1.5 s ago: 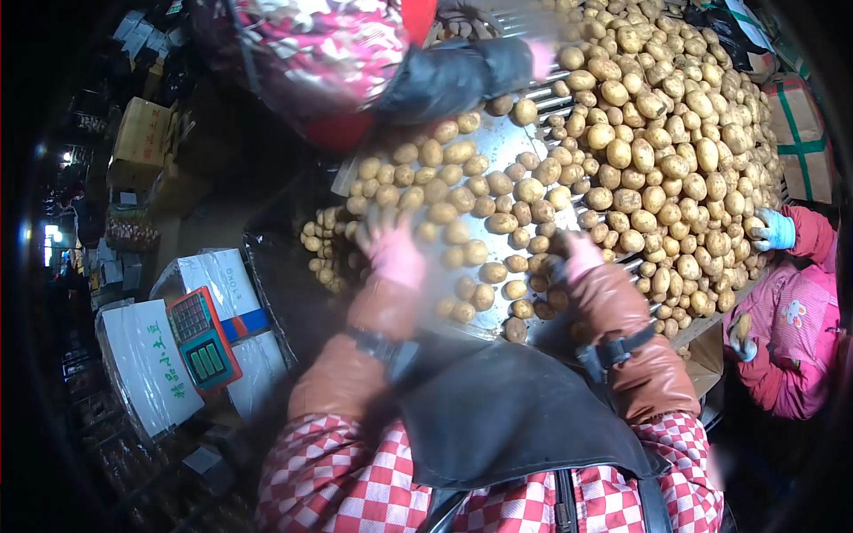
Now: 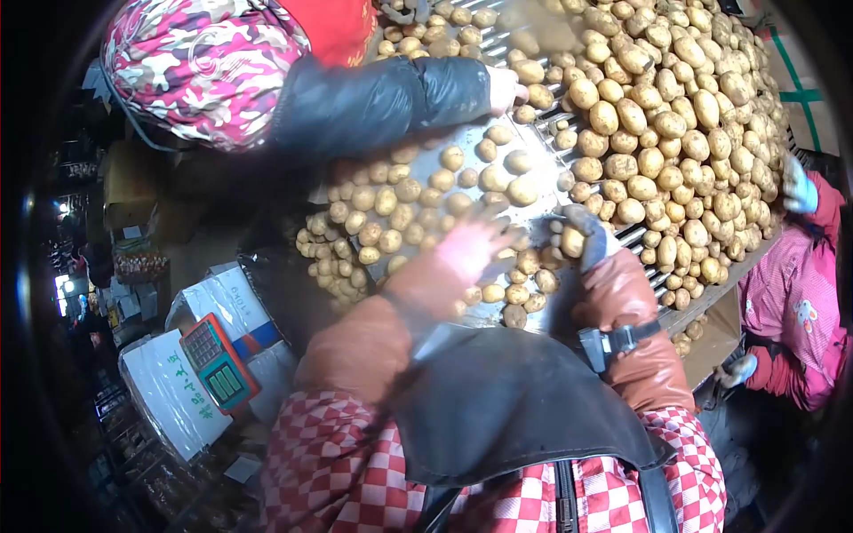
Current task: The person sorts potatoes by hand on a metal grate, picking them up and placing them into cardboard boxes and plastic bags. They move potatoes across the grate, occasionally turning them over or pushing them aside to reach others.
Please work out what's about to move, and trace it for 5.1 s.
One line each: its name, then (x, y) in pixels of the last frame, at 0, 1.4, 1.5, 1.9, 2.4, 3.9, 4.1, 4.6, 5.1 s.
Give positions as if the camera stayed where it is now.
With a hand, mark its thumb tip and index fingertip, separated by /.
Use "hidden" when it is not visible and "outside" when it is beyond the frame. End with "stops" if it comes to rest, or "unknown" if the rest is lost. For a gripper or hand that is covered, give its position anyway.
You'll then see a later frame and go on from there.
oval yellow potato: (572, 243) (680, 373) (679, 387) (670, 368) (666, 384) hidden hidden hidden hidden
left hand: (493, 243)/(505, 227) (538, 147)/(535, 140) (540, 157)/(539, 152) (555, 162)/(566, 155) (550, 151)/(548, 144) (346, 352)/(340, 332) (448, 295)/(458, 257) (406, 178)/(391, 157) (431, 268)/(428, 239)
right hand: (565, 228)/(544, 213) (697, 361)/(697, 348) (695, 377)/(695, 365) (690, 355)/(688, 342) (679, 385)/(681, 367) (466, 275)/(447, 250) (494, 264)/(486, 235) (532, 307)/(538, 269) (551, 271)/(549, 247)

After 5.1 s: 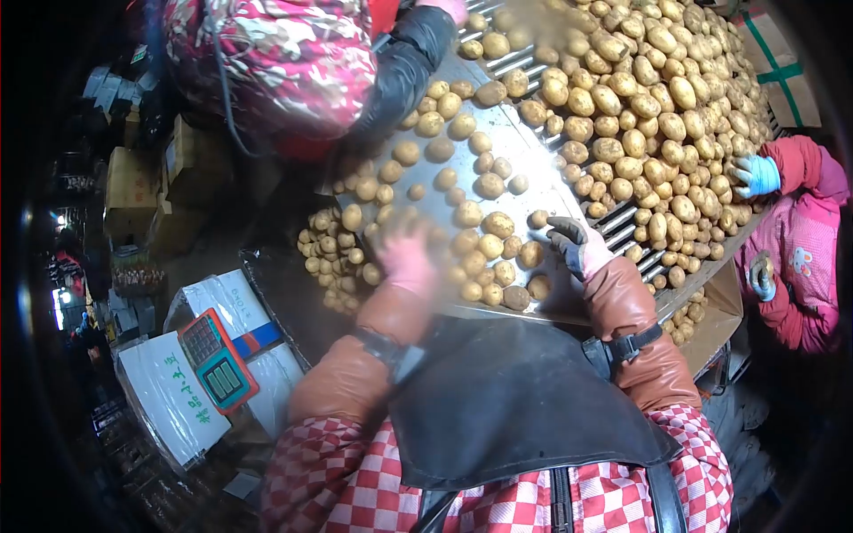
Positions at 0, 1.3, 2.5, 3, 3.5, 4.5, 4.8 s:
blemished yellow potato: (538, 286) (538, 286) (570, 222) (573, 237) (572, 247) (569, 265) (556, 273)
left hand: (435, 252)/(431, 225) (453, 238)/(456, 215) (486, 194)/(477, 168) (452, 260)/(470, 244) (479, 275)/(504, 255) (411, 225)/(415, 202) (442, 251)/(444, 232)
right hand: (552, 241)/(548, 220) (559, 230)/(549, 215) (582, 175)/(561, 184) (561, 195)/(543, 204) (528, 275)/(515, 259) (591, 225)/(565, 227) (571, 235)/(545, 242)

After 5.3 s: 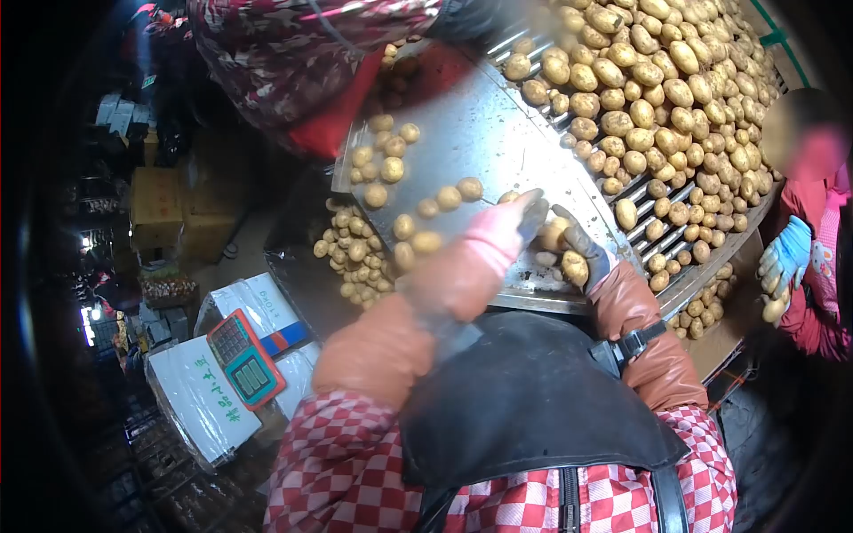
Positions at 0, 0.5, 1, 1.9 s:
blemished yellow potato: (574, 268) (703, 348) hidden hidden
left hand: (529, 209)/(529, 192) (417, 222)/(421, 200) (430, 172)/(423, 153) (409, 263)/(409, 247)
right hand: (568, 230)/(554, 207) (714, 335)/(708, 321) (703, 331)/(696, 313) (622, 230)/(613, 215)

